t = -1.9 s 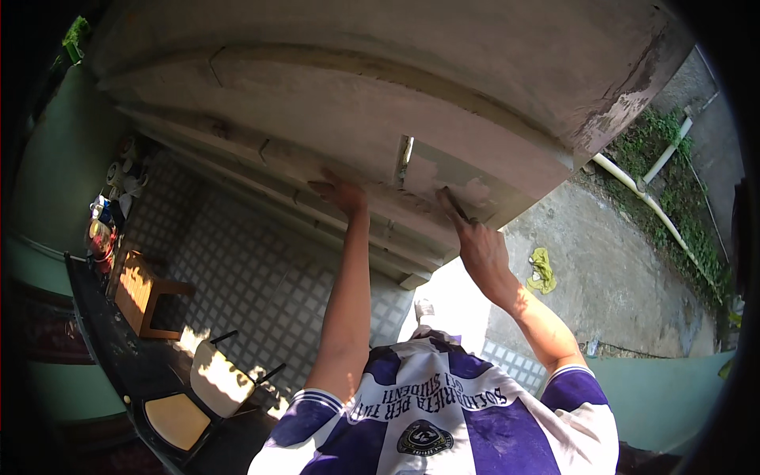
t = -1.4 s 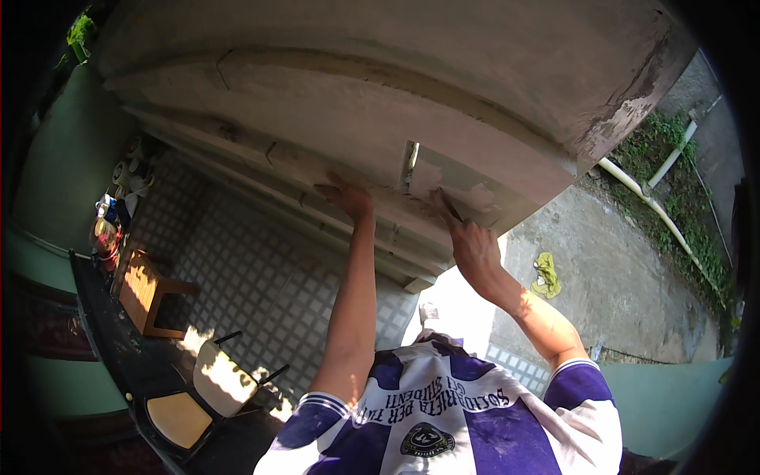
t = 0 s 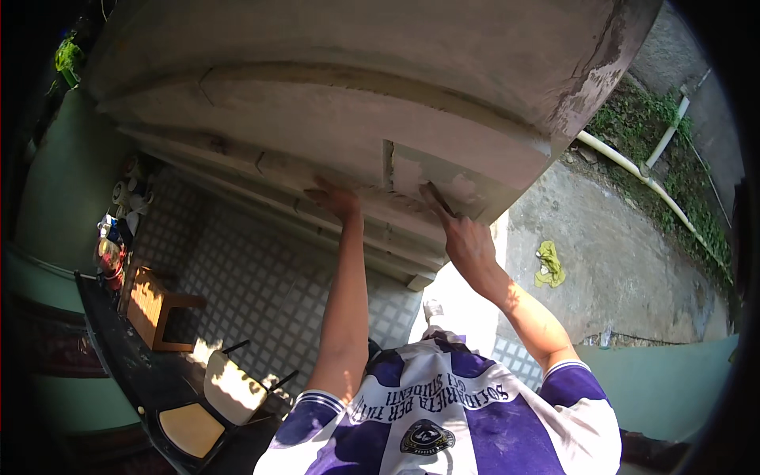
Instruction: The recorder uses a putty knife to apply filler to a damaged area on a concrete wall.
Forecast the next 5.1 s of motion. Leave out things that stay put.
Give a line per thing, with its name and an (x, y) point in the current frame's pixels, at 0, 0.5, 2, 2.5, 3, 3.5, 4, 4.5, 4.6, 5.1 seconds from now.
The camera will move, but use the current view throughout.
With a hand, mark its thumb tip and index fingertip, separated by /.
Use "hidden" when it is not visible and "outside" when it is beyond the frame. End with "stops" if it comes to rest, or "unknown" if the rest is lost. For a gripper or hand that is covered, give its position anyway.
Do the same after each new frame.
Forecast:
putty knife with black handle: (449, 214) (431, 253) (496, 236) (469, 232) (467, 236) (456, 222) (453, 233) (453, 218) (463, 236) (456, 227)
left hand: (317, 178)/(299, 191) (304, 179)/(294, 195) (301, 208)/(278, 212) (282, 168)/(266, 172) (292, 162)/(280, 163) (286, 167)/(272, 171) (281, 170)/(267, 172) (281, 167)/(268, 176) (289, 162)/(279, 172) (283, 170)/(269, 174)
right hand: (459, 232)/(431, 189) (429, 259)/(419, 199) (477, 263)/(497, 266) (443, 254)/(468, 265) (431, 251)/(462, 263) (426, 239)/(454, 253) (423, 245)/(451, 258) (430, 233)/(459, 247) (441, 237)/(464, 254) (434, 238)/(455, 250)

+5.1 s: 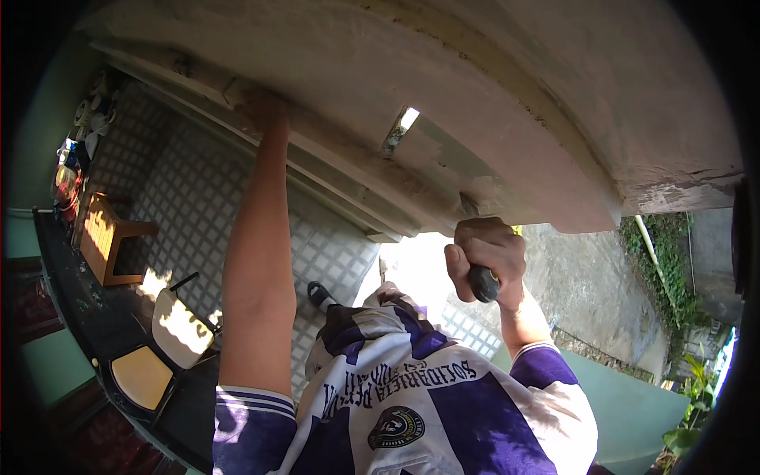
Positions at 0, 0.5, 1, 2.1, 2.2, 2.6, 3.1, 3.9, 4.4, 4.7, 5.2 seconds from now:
putty knife with black handle: (476, 241) (478, 249) (488, 253) (464, 230) (473, 237) (471, 238) (449, 217) (443, 208) (456, 217) (449, 216) (444, 216)
left hand: (267, 93)/(250, 95) (269, 93)/(254, 94) (267, 92)/(248, 93) (250, 94)/(238, 107) (259, 91)/(248, 104) (253, 92)/(242, 106) (260, 89)/(246, 103) (249, 98)/(235, 112) (265, 88)/(252, 104) (260, 89)/(248, 106) (257, 90)/(245, 107)
right hand: (447, 246)/(466, 267) (445, 256)/(471, 279) (453, 254)/(473, 277) (432, 239)/(459, 265) (437, 231)/(463, 257) (433, 230)/(460, 256) (425, 221)/(446, 247) (415, 218)/(441, 243) (430, 226)/(452, 253) (415, 219)/(438, 243) (420, 230)/(446, 254)

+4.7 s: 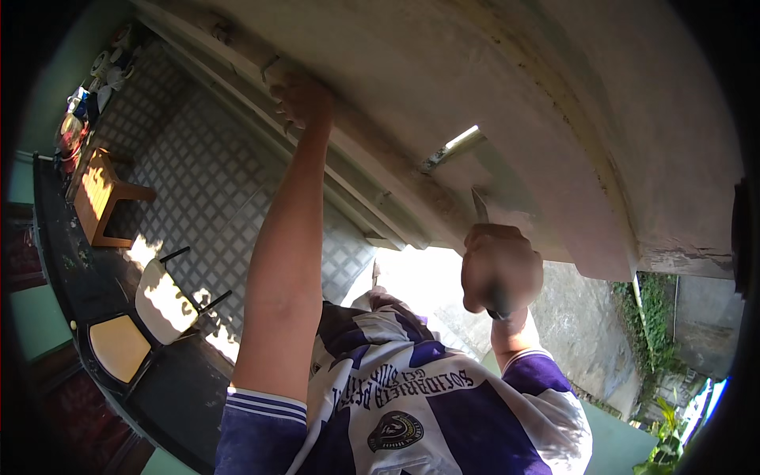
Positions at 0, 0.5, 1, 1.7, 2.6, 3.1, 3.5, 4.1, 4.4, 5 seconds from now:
putty knife with black handle: (488, 247) (485, 246) (484, 260) (491, 252) (497, 271) (476, 248) (470, 236) (483, 260) (474, 239) (459, 229)
right hand: (456, 245)/(473, 270) (462, 257)/(481, 283) (458, 248)/(472, 273) (475, 267)/(488, 289) (474, 267)/(488, 294) (454, 241)/(467, 266) (451, 230)/(466, 254) (447, 251)/(466, 275) (456, 248)/(472, 270) (434, 238)/(454, 265)

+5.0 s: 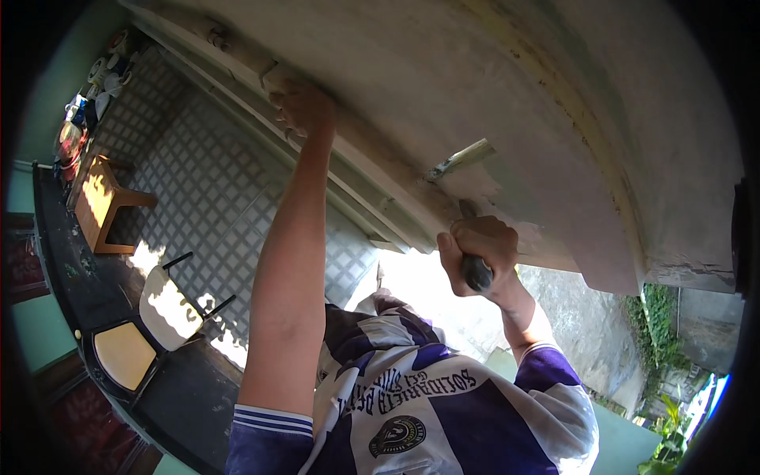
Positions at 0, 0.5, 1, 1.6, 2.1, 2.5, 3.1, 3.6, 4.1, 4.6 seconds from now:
putty knife with black handle: (473, 241) (495, 291) (503, 272) (523, 281) (518, 291) (520, 288) (525, 303) (523, 290) (525, 296) (519, 307)
left hand: (287, 80)/(271, 96) (287, 80)/(269, 95) (287, 80)/(270, 92) (287, 83)/(273, 92) (300, 83)/(275, 81) (293, 85)/(271, 80) (292, 84)/(274, 80) (296, 83)/(278, 78) (291, 85)/(271, 82) (293, 91)/(273, 86)
right hand: (448, 249)/(467, 276) (467, 280)/(483, 303) (477, 285)/(496, 306) (504, 286)/(513, 309) (498, 313)/(511, 333) (497, 317)/(513, 337) (501, 322)/(513, 341) (498, 293)/(510, 315) (505, 303)/(515, 324) (491, 320)/(506, 335)

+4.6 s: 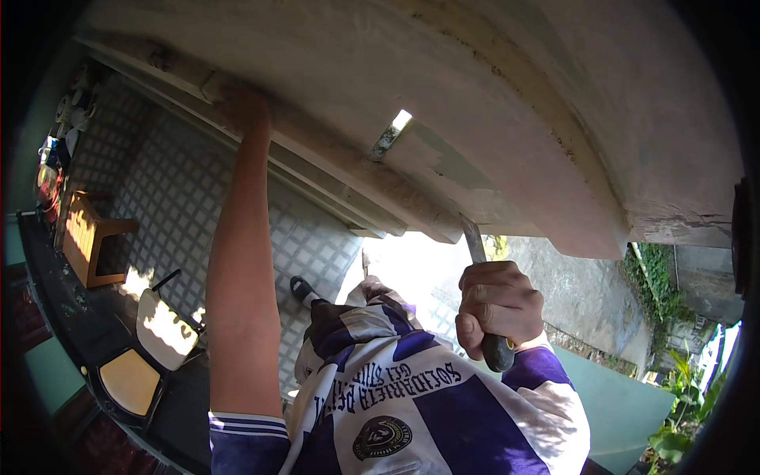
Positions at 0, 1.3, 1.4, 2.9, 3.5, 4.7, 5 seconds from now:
putty knife with black handle: (486, 285) (459, 249) (472, 258) (521, 264) (499, 283) (481, 249) (469, 233)
left hand: (244, 92)/(224, 91) (256, 82)/(233, 85) (255, 82)/(232, 85) (244, 76)/(230, 87) (243, 71)/(230, 87) (249, 74)/(236, 92) (244, 77)/(229, 95)
right hand: (453, 303)/(475, 319) (438, 236)/(456, 260) (443, 250)/(463, 274) (482, 272)/(501, 277) (506, 264)/(493, 281) (507, 240)/(479, 263) (494, 225)/(472, 252)

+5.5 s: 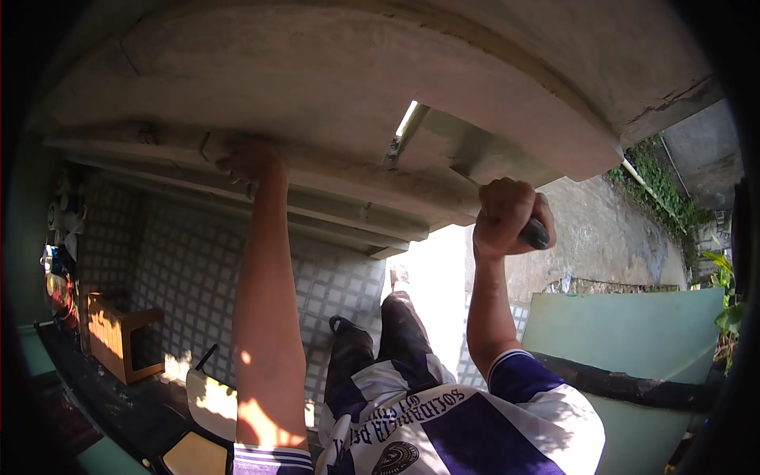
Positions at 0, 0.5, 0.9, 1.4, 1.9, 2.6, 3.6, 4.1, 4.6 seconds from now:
putty knife with black handle: (499, 203) (492, 220) (482, 195) (485, 208) (483, 203) (479, 201) (463, 204) (455, 201) (478, 206)
left hand: (225, 142)/(220, 164) (223, 147)/(217, 167) (225, 140)/(198, 153) (311, 180)/(311, 165) (319, 176)/(316, 167) (320, 180)/(317, 166) stops
right hand: (511, 173)/(497, 205) (503, 193)/(486, 220) (497, 177)/(487, 209) (509, 199)/(495, 229) (485, 187)/(475, 220) (494, 178)/(485, 212) (464, 180)/(462, 209) (464, 184)/(460, 210) (477, 183)/(470, 213)

